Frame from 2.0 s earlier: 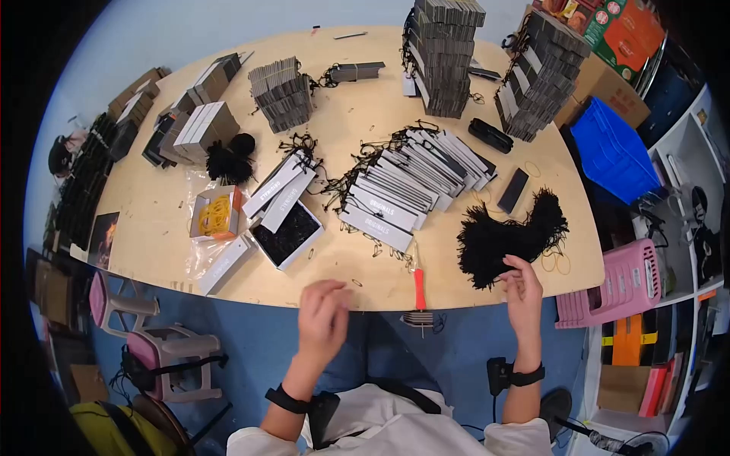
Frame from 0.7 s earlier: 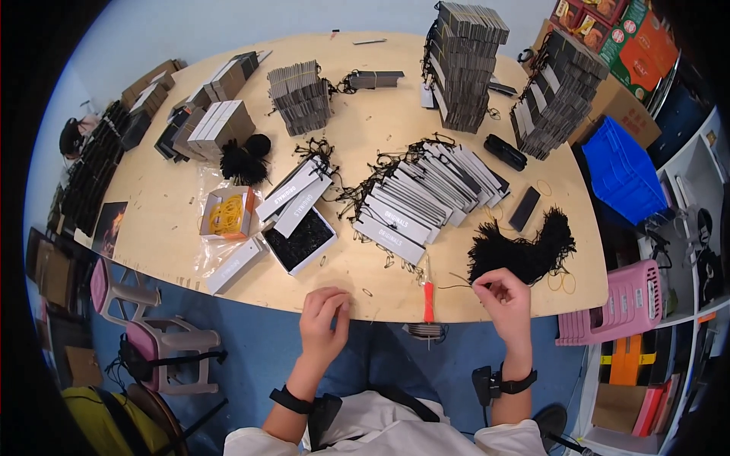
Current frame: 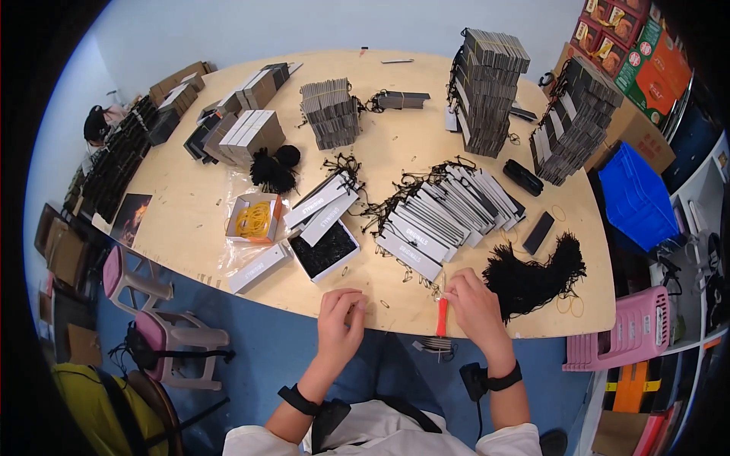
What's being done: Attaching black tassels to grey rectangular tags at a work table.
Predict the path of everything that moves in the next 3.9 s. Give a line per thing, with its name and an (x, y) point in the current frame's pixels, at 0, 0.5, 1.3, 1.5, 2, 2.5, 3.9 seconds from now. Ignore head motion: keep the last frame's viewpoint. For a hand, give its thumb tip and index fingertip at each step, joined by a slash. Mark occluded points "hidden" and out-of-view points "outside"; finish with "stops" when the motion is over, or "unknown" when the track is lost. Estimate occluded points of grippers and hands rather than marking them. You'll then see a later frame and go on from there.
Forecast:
black tassel string: (439, 296) (437, 287) (436, 302) (436, 301) (435, 303) (433, 308) (429, 327)
small black safety pin: (383, 303) (383, 303) (426, 306) (427, 306) (428, 308) (427, 308) hidden
left hand: (362, 307)/(364, 301) (371, 305)/(369, 297) (422, 309)/(421, 302) (422, 310)/(421, 304) (421, 312)/(420, 306) (422, 314)/(421, 310) (417, 308)/(419, 309)
right hand: (450, 293)/(454, 289) (443, 284)/(442, 276) (437, 315)/(435, 302) (439, 311)/(438, 298) (439, 313)/(439, 301) (433, 314)/(433, 303) (442, 337)/(438, 327)

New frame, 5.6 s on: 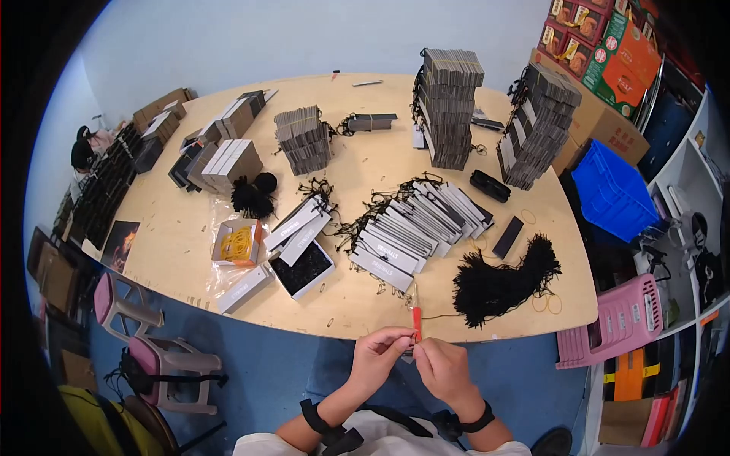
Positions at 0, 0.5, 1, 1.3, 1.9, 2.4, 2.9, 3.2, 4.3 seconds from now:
black tassel string: (414, 340) (414, 346) (415, 347) (418, 356) (418, 355) (421, 358) (419, 355) (415, 358) (420, 355)
left hand: (407, 340)/(413, 331) (407, 348)/(411, 333) (410, 354)/(407, 321) (413, 366)/(412, 322) (415, 367)/(426, 343) (419, 363)/(427, 347) (407, 352)/(422, 332) (400, 351)/(413, 320) (407, 360)/(411, 354)
right hand: (415, 350)/(419, 348) (414, 354)/(417, 350) (418, 355)/(421, 345) (423, 364)/(417, 354) (415, 370)/(421, 362) (418, 362)/(427, 356) (428, 356)/(432, 355) (418, 363)/(421, 361) (433, 348)/(432, 349)

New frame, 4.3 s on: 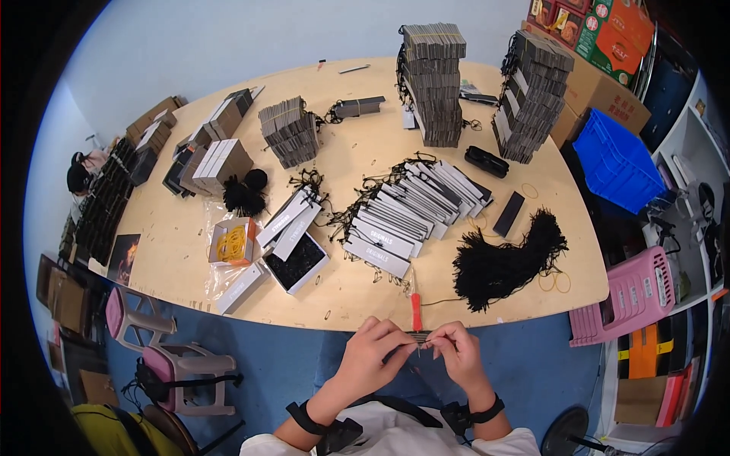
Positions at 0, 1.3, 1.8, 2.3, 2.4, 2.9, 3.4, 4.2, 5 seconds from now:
left hand: (408, 350)/(411, 343) (418, 347)/(420, 347) (411, 343)/(416, 350) (404, 341)/(409, 350) (403, 340)/(410, 347) (410, 338)/(409, 337) (412, 336)/(409, 334) (406, 337)/(409, 344) (404, 333)/(408, 339)
right hand: (435, 336)/(434, 336) (425, 343)/(430, 338) (420, 343)/(424, 338) (419, 348)/(418, 342) (418, 349)/(417, 341) (419, 341)/(423, 335) (419, 341)/(422, 337) (419, 343)/(421, 339) (417, 339)/(419, 343)

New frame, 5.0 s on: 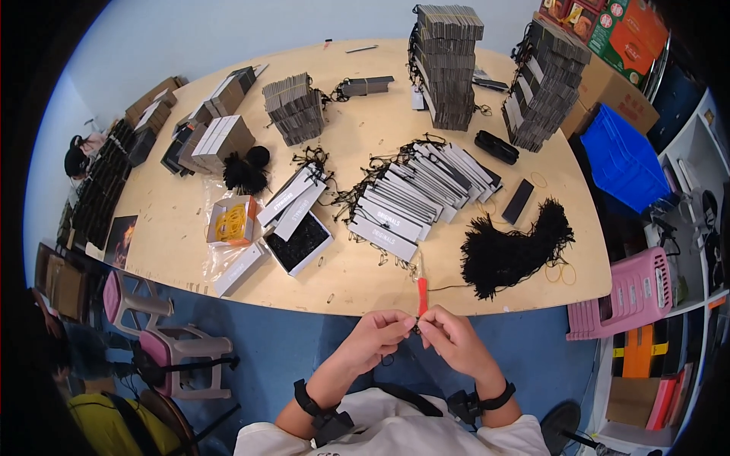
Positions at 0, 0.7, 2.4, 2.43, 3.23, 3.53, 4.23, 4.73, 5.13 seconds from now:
black tassel string: (415, 327) (416, 328) (419, 328) (419, 328) (414, 326) (423, 321) (427, 332) stops
left hand: (409, 319)/(413, 326) (409, 324)/(412, 329) (413, 319)/(413, 327) (413, 319)/(413, 327) (410, 314)/(409, 324) (416, 321)/(414, 326) (424, 331)/(422, 334) (422, 327)/(428, 329) (420, 331)/(431, 327)
right hand: (423, 326)/(424, 330) (421, 326)/(424, 328) (426, 334)/(428, 327) (426, 334)/(428, 327) (423, 329)/(422, 319) (430, 331)/(434, 330) (435, 343)/(435, 339) (422, 344)/(424, 315) (431, 337)/(434, 312)

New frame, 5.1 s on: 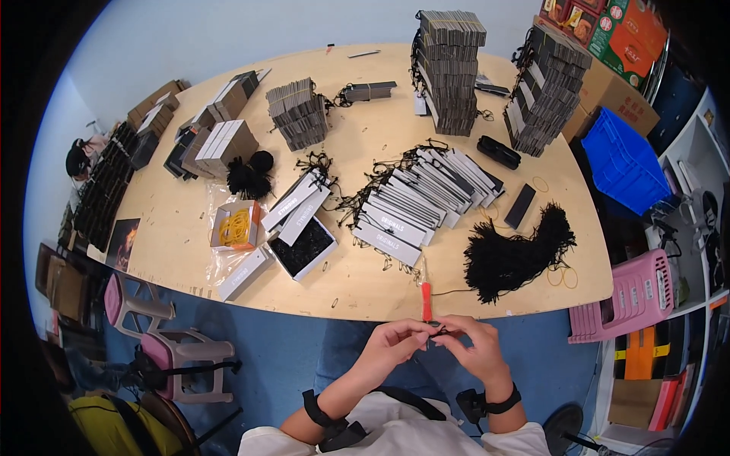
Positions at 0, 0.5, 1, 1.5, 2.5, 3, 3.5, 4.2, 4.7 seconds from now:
right hand: (435, 340)/(438, 316) (436, 341)/(441, 324) (440, 335)/(445, 330) stops

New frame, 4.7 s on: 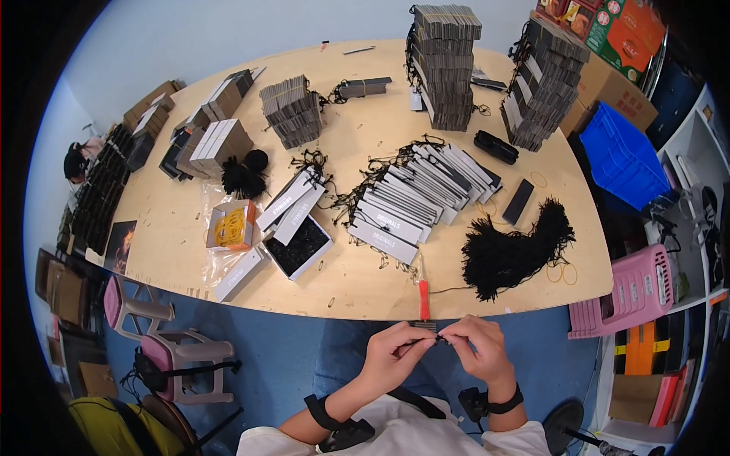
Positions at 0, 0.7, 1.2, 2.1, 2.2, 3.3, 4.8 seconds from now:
black tassel string: (439, 339) (438, 338) (436, 337) (437, 342) (438, 343) (432, 344) (457, 339)
left hand: (431, 343)/(433, 335) (430, 341)/(433, 335) (428, 341)/(431, 334) (427, 342)/(427, 343) (427, 343)/(427, 344) (424, 346)/(424, 342) (414, 347)/(420, 337)
right hand: (447, 336)/(448, 331) (445, 339)/(447, 336) (446, 339)/(449, 333) (441, 344)/(444, 339) (441, 344)/(445, 339) (434, 350)/(438, 341) (485, 339)/(487, 337)

